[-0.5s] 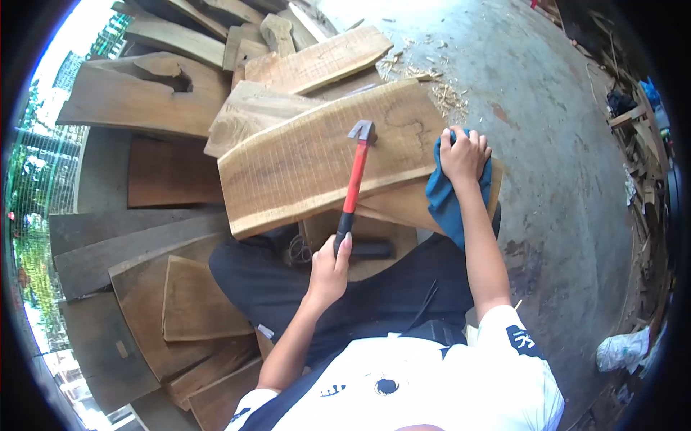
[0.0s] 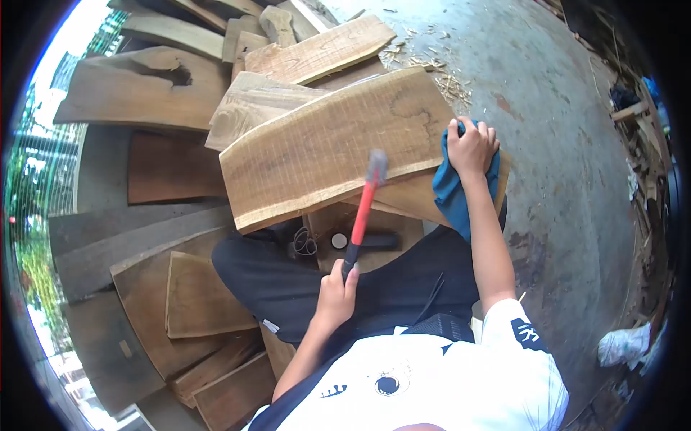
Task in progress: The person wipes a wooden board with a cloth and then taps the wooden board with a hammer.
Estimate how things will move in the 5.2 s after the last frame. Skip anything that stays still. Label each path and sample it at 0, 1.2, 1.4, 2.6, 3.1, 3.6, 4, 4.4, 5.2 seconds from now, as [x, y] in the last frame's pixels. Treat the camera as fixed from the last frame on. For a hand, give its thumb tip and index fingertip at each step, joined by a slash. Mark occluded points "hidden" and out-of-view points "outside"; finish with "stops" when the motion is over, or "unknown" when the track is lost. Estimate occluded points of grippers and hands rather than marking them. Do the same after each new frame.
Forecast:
claw hammer with red and black handle: [363, 215] [291, 175] [263, 185] [230, 196] [256, 228] [254, 287] [258, 246] [230, 210] [301, 192]
teal cloth: [453, 189] [453, 192] [452, 192] [447, 187] [445, 187] [445, 189] [451, 186] [457, 175] [457, 175]
left hand: [356, 268]/[350, 269] [290, 211]/[308, 232] [288, 239]/[300, 247] [259, 254]/[280, 253] [289, 288]/[298, 286] [300, 332]/[307, 324] [276, 290]/[294, 300] [247, 249]/[266, 259] [268, 256]/[276, 251]
right hand: [454, 123]/[460, 120] [455, 125]/[463, 124] [455, 125]/[463, 124] [455, 121]/[463, 123] [455, 122]/[464, 123] [453, 123]/[462, 125] [452, 126]/[459, 127] [427, 114]/[434, 99] [301, 226]/[303, 232]

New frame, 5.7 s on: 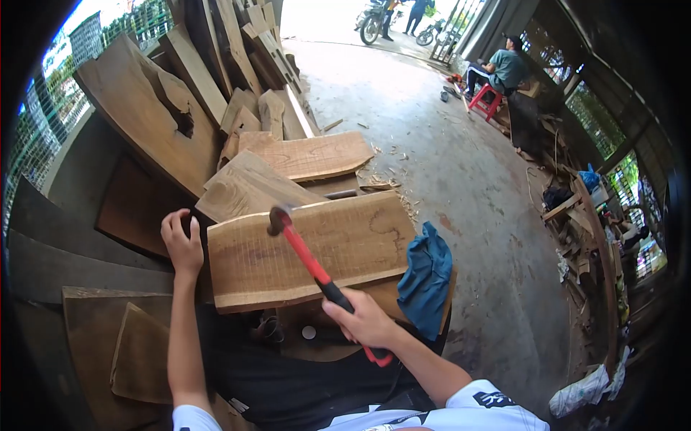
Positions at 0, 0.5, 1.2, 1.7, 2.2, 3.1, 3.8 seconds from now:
claw hammer with red and black handle: [322, 278] [317, 362] [288, 320] [302, 296] [284, 291] [332, 325] [389, 335]
teal cloth: [425, 278] [425, 278] [430, 260] [433, 240] stops
long grey-brown wooden plank: [248, 190] [254, 191] [235, 201] [217, 223] stops
left hand: [192, 221]/[186, 213] [207, 189]/[202, 195] [185, 225]/[193, 237] [184, 258]/[188, 272] [188, 257]/[190, 268] [183, 259]/[188, 269] [190, 259]/[174, 258]
right hand: [325, 309]/[336, 317] [340, 378]/[344, 379] [306, 348]/[318, 349] [310, 319]/[317, 330] [293, 312]/[304, 311] [351, 355]/[352, 343] [408, 354]/[406, 355]

